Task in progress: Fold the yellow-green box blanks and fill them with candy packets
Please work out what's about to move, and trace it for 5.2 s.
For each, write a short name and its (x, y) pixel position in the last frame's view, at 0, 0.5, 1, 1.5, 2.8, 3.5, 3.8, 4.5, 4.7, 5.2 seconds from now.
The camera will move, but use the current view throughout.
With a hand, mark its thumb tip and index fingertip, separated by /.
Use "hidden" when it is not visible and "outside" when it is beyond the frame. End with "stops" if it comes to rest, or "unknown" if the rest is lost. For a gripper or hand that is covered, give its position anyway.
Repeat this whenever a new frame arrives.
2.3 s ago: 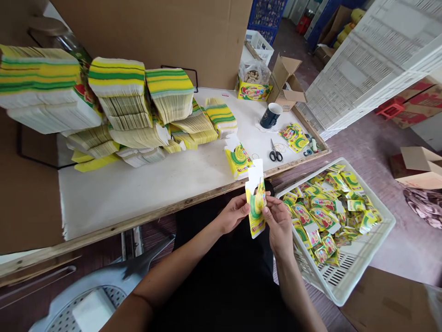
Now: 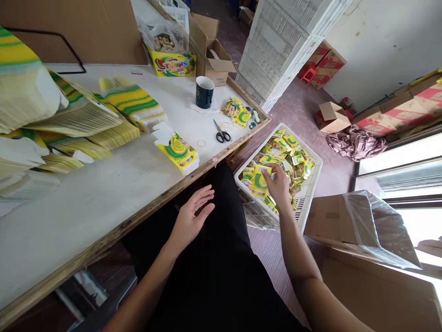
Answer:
yellow-green box blank: (178, 150) (178, 150) (178, 150) (178, 150) (202, 183) (205, 189) (209, 188) (218, 211) (217, 208) (216, 205)
left hand: (215, 204)/(210, 185) (212, 204)/(210, 192) (204, 200)/(204, 189) (195, 176)/(183, 153) (186, 194)/(178, 172) (194, 190)/(201, 182) (202, 196)/(185, 176) (210, 215)/(205, 193) (210, 211)/(206, 182) (210, 207)/(210, 184)
right hand: (262, 171)/(265, 167) (261, 178)/(265, 174) (281, 194)/(285, 189) (284, 190)/(287, 187) (212, 187)/(215, 182) (209, 197)/(211, 200) (212, 195)/(215, 187) (219, 191)/(217, 195) (223, 189)/(220, 177) (215, 196)/(218, 184)

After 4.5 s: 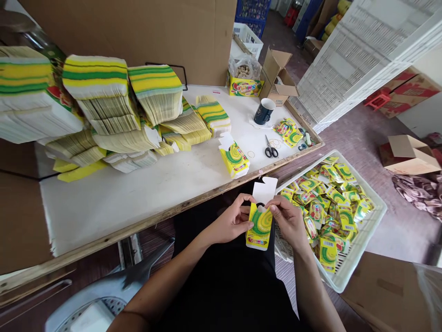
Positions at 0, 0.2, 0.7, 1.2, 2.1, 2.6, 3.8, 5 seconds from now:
yellow-green box blank: (260, 222) (259, 219) (257, 216) (316, 190) hidden hidden hidden hidden
yellow-green box blank: (235, 157) (235, 157) (235, 157) (235, 157) (242, 163) (258, 205) (263, 220) (260, 217)
left hand: (258, 224)/(253, 202) (258, 221)/(255, 192) (257, 216)/(258, 195) (254, 202)/(256, 182) (236, 178)/(243, 171) (249, 206)/(252, 183) (263, 222)/(260, 203) (261, 213)/(260, 194)
right hand: (269, 205)/(264, 207) (272, 203)/(271, 191) (260, 207)/(263, 196) (320, 201)/(329, 201) (272, 202)/(259, 200) (266, 211)/(265, 205) (272, 209)/(268, 202) (263, 208)/(266, 195)

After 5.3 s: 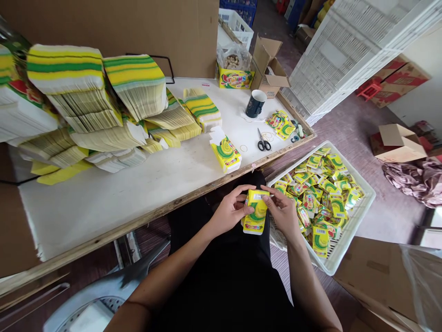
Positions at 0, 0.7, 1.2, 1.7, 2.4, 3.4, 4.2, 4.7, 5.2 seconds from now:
yellow-green box blank: (226, 151) (227, 150) (236, 160) (256, 196) (250, 197) (262, 219) (259, 214) (292, 199) hidden
left hand: (259, 210)/(255, 189) (234, 172)/(233, 160) (224, 172)/(232, 167) (246, 202)/(250, 183) (249, 195)/(248, 189) (256, 217)/(259, 197) (256, 212)/(259, 194) (260, 195)/(261, 176) (227, 171)/(231, 163)
right hand: (263, 196)/(260, 189) (282, 189)/(279, 188) (289, 190)/(270, 190) (264, 198)/(266, 193) (256, 202)/(254, 203) (277, 202)/(274, 194) (261, 206)/(264, 195) (291, 196)/(298, 189) (265, 199)/(264, 194)

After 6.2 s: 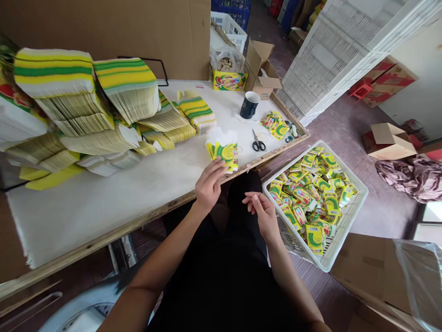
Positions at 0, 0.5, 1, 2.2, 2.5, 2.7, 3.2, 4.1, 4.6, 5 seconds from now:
yellow-green box blank: (224, 153) (247, 190) (242, 196) (249, 211) (249, 212) (252, 214) hidden hidden hidden hidden
yellow-green box blank: hidden (219, 153) (219, 153) (219, 153) (219, 153) (219, 153) (219, 151) (220, 151) (219, 148) (231, 176)
left hand: (222, 176)/(230, 168) (237, 198)/(239, 175) (240, 196)/(247, 192) (249, 211)/(251, 193) (249, 212)/(251, 191) (253, 214)/(252, 192) (226, 169)/(227, 161) (225, 172)/(230, 165) (224, 171)/(228, 163) (227, 176)/(237, 168)
right hand: (255, 194)/(246, 193) (255, 200)/(258, 193) (249, 204)/(249, 202) (265, 201)/(255, 195) (253, 204)/(254, 192) (255, 202)/(255, 191) (277, 195)/(279, 193) (231, 162)/(231, 156) (234, 158)/(236, 154) (242, 182)/(243, 177)

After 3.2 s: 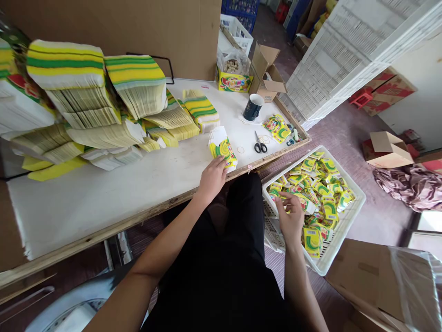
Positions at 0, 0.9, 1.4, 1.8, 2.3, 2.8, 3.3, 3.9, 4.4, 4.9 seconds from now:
yellow-green box blank: (222, 150) (223, 150) (223, 147) (235, 175) (244, 186) (254, 213) (252, 211) (283, 192) hidden hidden
yellow-green box blank: hidden hidden hidden (222, 153) (222, 153) (222, 153) (222, 153) (222, 153) (224, 155) (252, 181)
left hand: (228, 168)/(230, 160) (228, 171)/(233, 165) (227, 170)/(231, 163) (231, 175)/(240, 168) (241, 182)/(235, 170) (250, 210)/(248, 193) (251, 209)/(255, 194) (256, 208)/(253, 185) (235, 173)/(232, 157) (247, 207)/(262, 202)
right hand: (279, 197)/(280, 195) (234, 161)/(233, 156) (236, 158)/(239, 154) (244, 181)/(245, 177) (248, 191)/(250, 191) (261, 199)/(257, 199) (259, 204)/(257, 194) (290, 192)/(297, 189) (257, 198)/(257, 193) (264, 187)/(259, 186)

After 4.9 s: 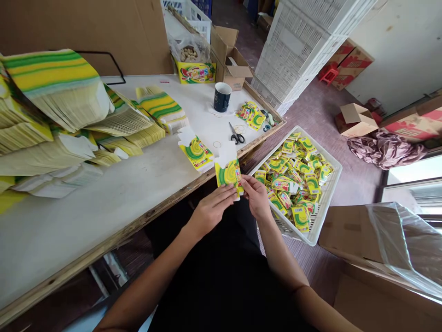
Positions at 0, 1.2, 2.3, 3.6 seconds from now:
yellow-green box blank: (229, 175) (230, 193) (236, 206) (301, 215)
left hand: (227, 202)/(239, 194) (229, 195)/(219, 182) (234, 205)/(236, 187) (246, 188)/(244, 174)
right hand: (241, 179)/(237, 178) (233, 197)/(239, 196) (240, 200)/(241, 188) (296, 222)/(301, 222)

